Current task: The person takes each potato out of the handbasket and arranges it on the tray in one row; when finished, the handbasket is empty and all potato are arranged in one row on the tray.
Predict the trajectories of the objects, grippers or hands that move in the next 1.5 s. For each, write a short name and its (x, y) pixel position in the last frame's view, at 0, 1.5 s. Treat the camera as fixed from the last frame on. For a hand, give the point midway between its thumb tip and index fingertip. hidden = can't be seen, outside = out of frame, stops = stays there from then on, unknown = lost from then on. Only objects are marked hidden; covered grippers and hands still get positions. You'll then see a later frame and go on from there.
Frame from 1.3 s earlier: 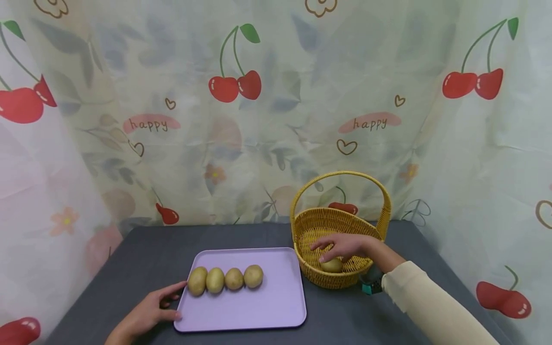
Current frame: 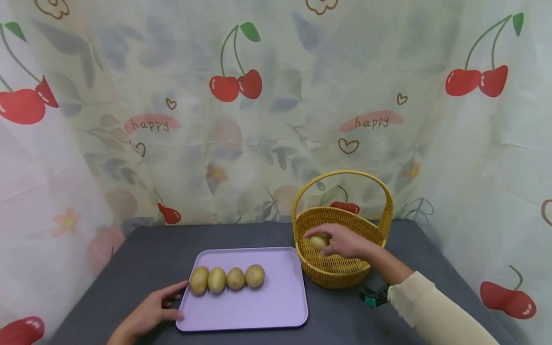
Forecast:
yellow-brown potato: (319, 242) (275, 276)
right hand: (312, 243) (270, 274)

